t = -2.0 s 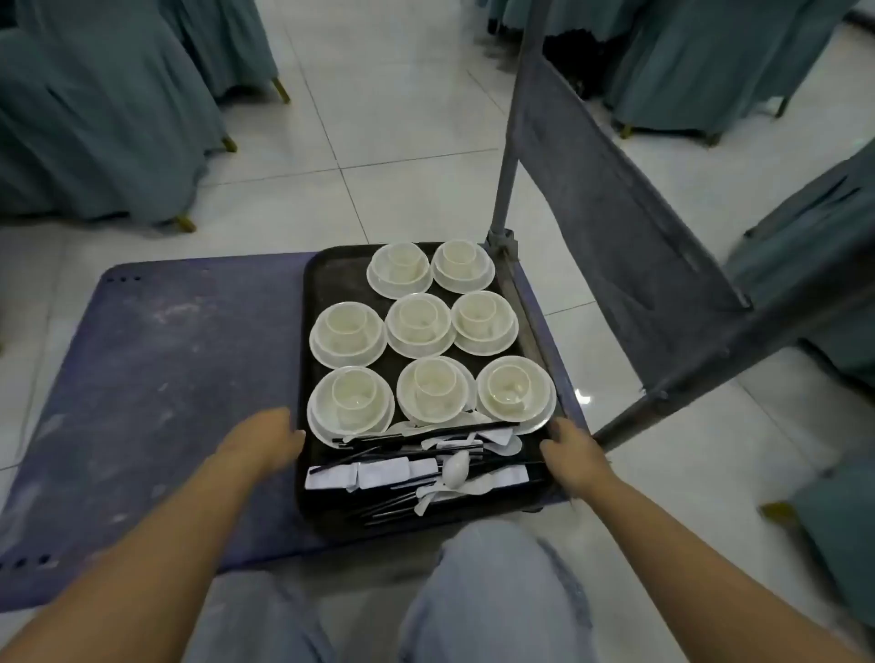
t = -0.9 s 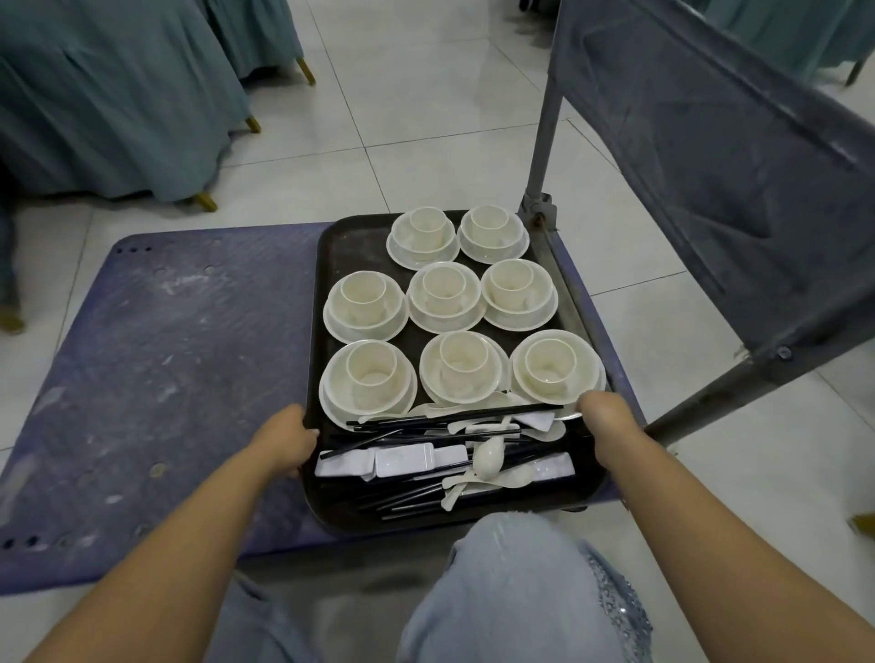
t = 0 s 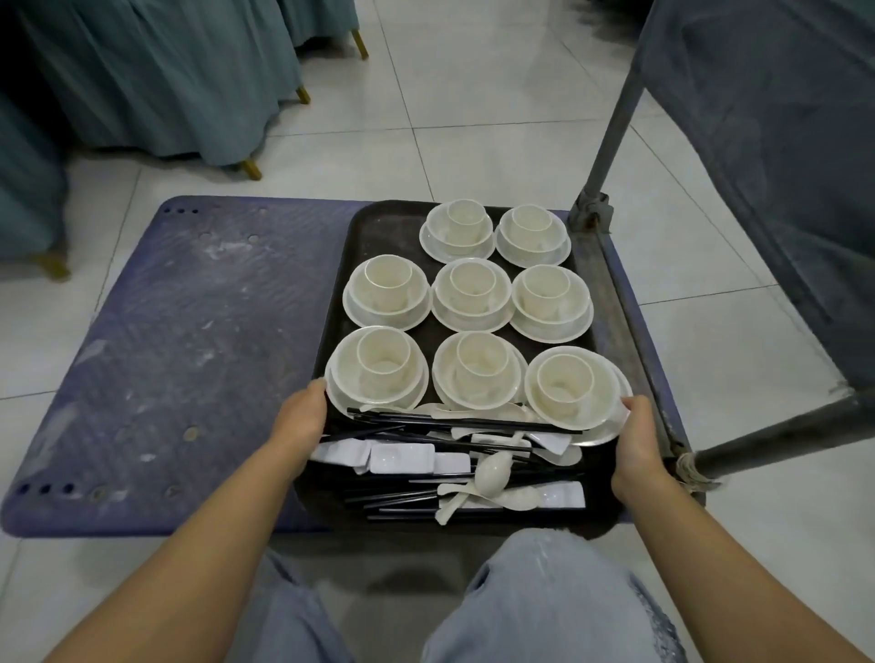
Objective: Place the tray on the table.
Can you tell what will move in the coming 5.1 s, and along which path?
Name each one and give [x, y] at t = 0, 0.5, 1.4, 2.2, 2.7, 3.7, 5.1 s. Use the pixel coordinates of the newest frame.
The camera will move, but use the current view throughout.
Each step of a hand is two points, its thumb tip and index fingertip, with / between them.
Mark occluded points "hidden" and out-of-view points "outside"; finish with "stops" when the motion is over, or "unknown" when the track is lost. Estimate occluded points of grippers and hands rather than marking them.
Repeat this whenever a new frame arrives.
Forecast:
dark brown tray: [468, 364] [451, 330] hidden hidden hidden hidden hidden
left hand: [318, 380]/[335, 397] [283, 356]/[305, 384] unknown
right hand: [614, 397]/[593, 409] [614, 371]/[602, 383] unknown

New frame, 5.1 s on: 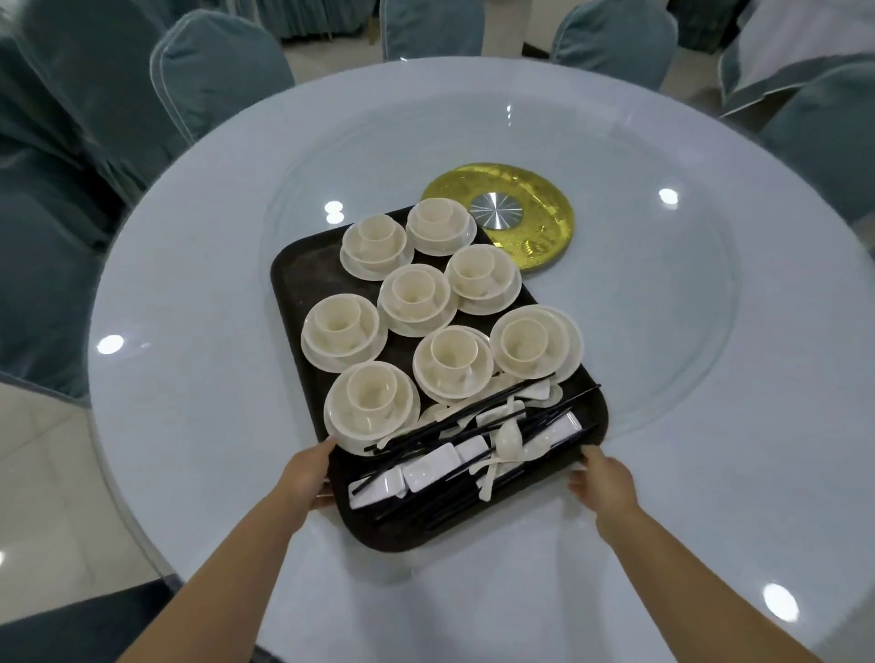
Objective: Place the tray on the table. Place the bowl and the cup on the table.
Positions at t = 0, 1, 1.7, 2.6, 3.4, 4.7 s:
dark brown tray: [429, 369] [444, 311] [447, 293] [456, 291] [474, 279] [475, 285]
white bowl with saucer: [343, 332] [343, 332] [343, 332] [343, 332] [343, 332] [437, 274]
small white cup: [340, 321] [340, 321] [340, 321] [340, 321] [340, 321] [440, 262]
left hand: [338, 435]/[347, 456] [417, 397]/[420, 429] [373, 345]/[372, 365] [383, 341]/[369, 368] [379, 336]/[368, 365] [377, 323]/[375, 321]
right hand: [583, 449]/[575, 466] [595, 351]/[584, 359] [563, 386]/[567, 393] [585, 379]/[585, 390] [616, 353]/[613, 358] [555, 391]/[547, 387]

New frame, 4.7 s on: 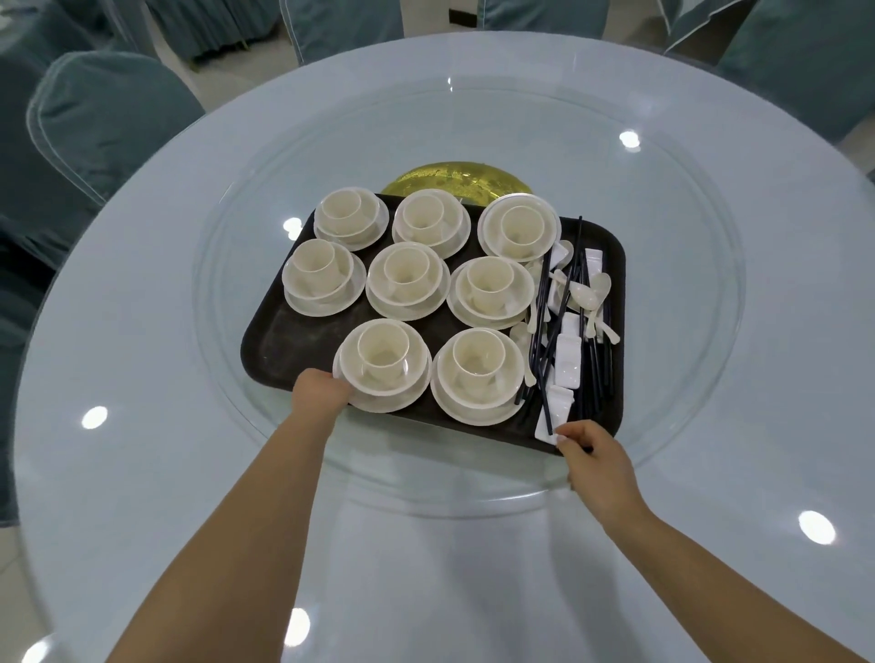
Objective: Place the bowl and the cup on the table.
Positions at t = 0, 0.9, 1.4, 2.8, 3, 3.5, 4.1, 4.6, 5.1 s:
white bowl with saucer: [383, 366] [323, 598] [277, 608] [282, 589] stops
small white cup: [383, 351] [327, 593] [276, 603] [391, 551] [385, 543] stops
white chopstick rest: [559, 402] [559, 402] [559, 402] [559, 402] [559, 402] [559, 402] [561, 400] [576, 404] [515, 517]
left hand: [341, 391]/[336, 395] [277, 620]/[281, 621] [220, 638]/[226, 626] [345, 603]/[359, 551] [329, 577]/[340, 533] [430, 461]/[422, 421] [487, 454]/[477, 412] [505, 477]/[484, 433] [477, 535]/[479, 520]
right hand: [561, 436]/[552, 434] [383, 574]/[375, 583] [329, 606]/[335, 585] [410, 577]/[402, 534] [433, 555]/[425, 518] [584, 431]/[581, 406] [563, 419]/[568, 391] [582, 415]/[596, 406] [537, 506]/[534, 495]

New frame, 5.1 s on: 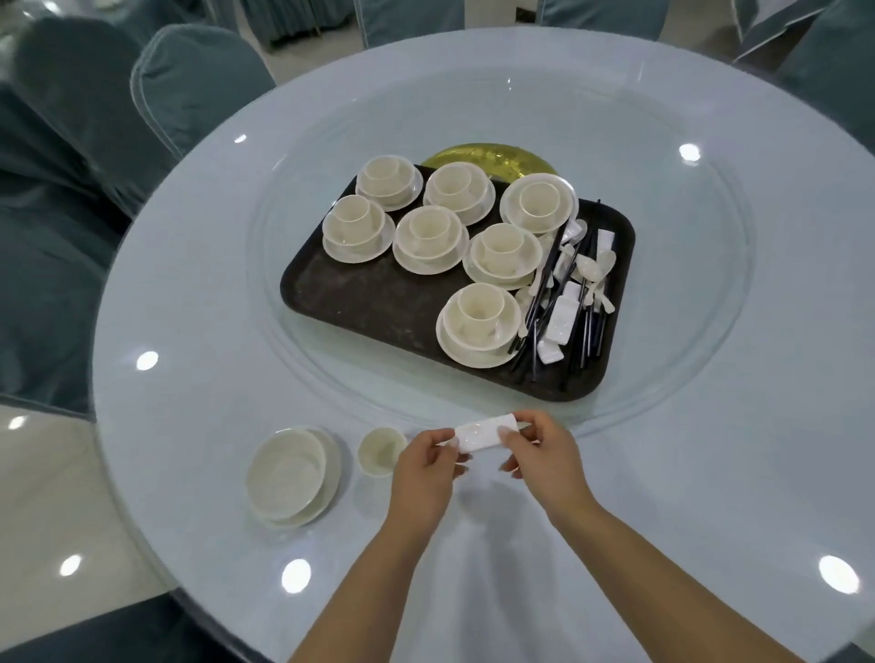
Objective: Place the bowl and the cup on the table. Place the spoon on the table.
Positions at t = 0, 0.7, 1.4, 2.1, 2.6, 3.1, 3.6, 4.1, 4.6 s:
white chopstick rest: [485, 433] [393, 519] [391, 516] [390, 515] [390, 511] [384, 499] stops
left hand: [451, 443]/[455, 434] [365, 535]/[375, 511] [354, 507]/[360, 474] [302, 480]/[309, 453] [259, 508]/[239, 502] [269, 494]/[248, 484] [254, 439]/[239, 415] [436, 370]/[442, 356] [508, 378]/[514, 369]
right hand: [506, 428]/[505, 419] [418, 518]/[419, 517] [407, 484]/[412, 450] [392, 462]/[406, 431] [398, 526]/[405, 498] [393, 514]/[401, 483] [424, 478]/[430, 458] [533, 389]/[533, 383] [595, 311]/[592, 312]

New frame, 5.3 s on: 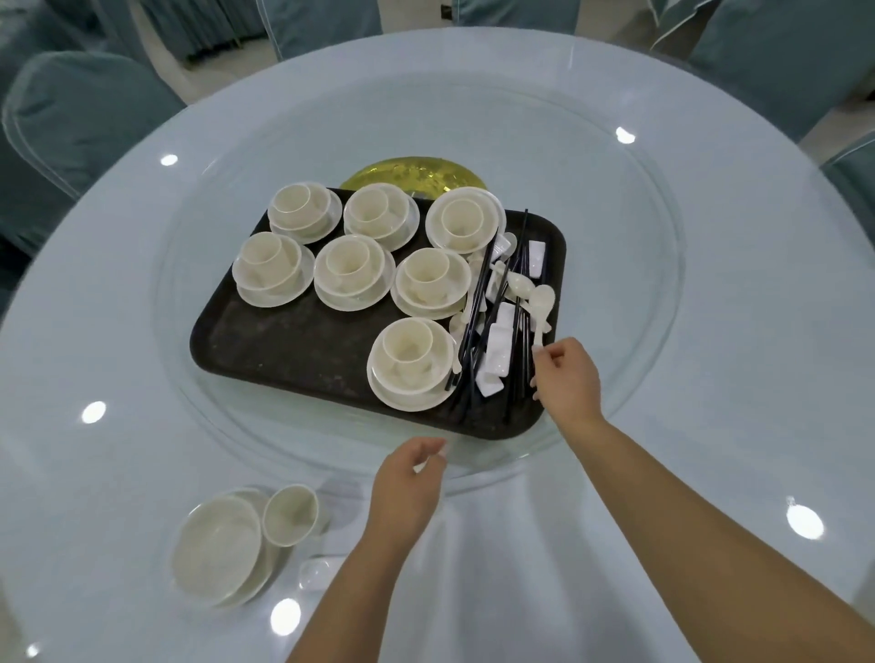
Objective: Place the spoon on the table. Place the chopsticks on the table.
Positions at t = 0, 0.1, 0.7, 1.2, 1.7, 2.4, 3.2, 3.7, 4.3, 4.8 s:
white spoon: [541, 309] [527, 331] [336, 488] [305, 589] [314, 582] [313, 578] hidden hidden [313, 574] [313, 574]
pair of black chopsticks: hidden hidden hidden hidden hidden hidden [495, 359] [514, 337] [513, 341] [483, 472]
left hand: [441, 451]/[450, 439] [437, 462]/[449, 452] [348, 534]/[359, 547] [304, 648]/outside [297, 637]/[307, 657] [287, 628]/[284, 659] [381, 467]/[390, 473] [470, 403]/[467, 395] [459, 431]/[464, 423] [474, 492]/[487, 507]
right hand: [541, 346]/[541, 361] [526, 370]/[529, 389] [344, 558]/[360, 579] [312, 633]/[308, 642] [309, 634]/[313, 638] [341, 579]/[342, 541] [455, 451]/[454, 442] [508, 397]/[516, 407] [504, 421]/[510, 441] [468, 538]/[465, 555]

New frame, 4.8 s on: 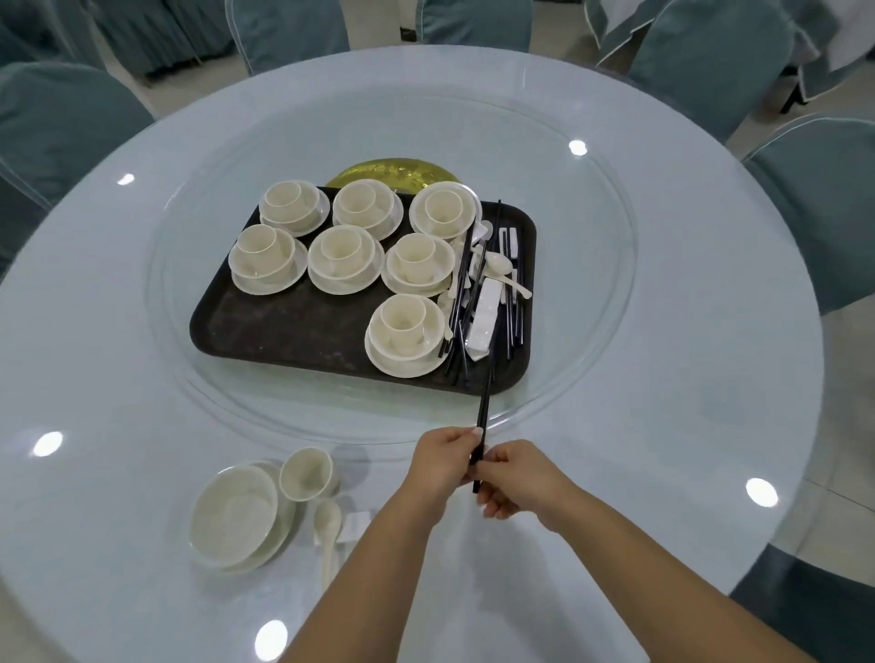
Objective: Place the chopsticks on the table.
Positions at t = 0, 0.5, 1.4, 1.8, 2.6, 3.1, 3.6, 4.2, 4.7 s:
pair of black chopsticks: [485, 405] [457, 462] [326, 499] [319, 545] [351, 578] [353, 576] [353, 578] [352, 574] [349, 569]
left hand: [476, 431]/[488, 445] [449, 481]/[457, 479] [335, 552]/[350, 544] [335, 609]/[348, 599] [364, 651]/[374, 649] [357, 652]/[357, 649] [370, 647]/[362, 650] [370, 640]/[360, 631] [367, 639]/[362, 615]
right hand: [474, 470]/[472, 486] [459, 465]/[469, 482] [341, 465]/[346, 456] [334, 507]/[334, 505] [363, 559]/[364, 555] [360, 586]/[364, 582] [361, 584]/[365, 581] [364, 573]/[375, 575] [364, 576]/[375, 576]

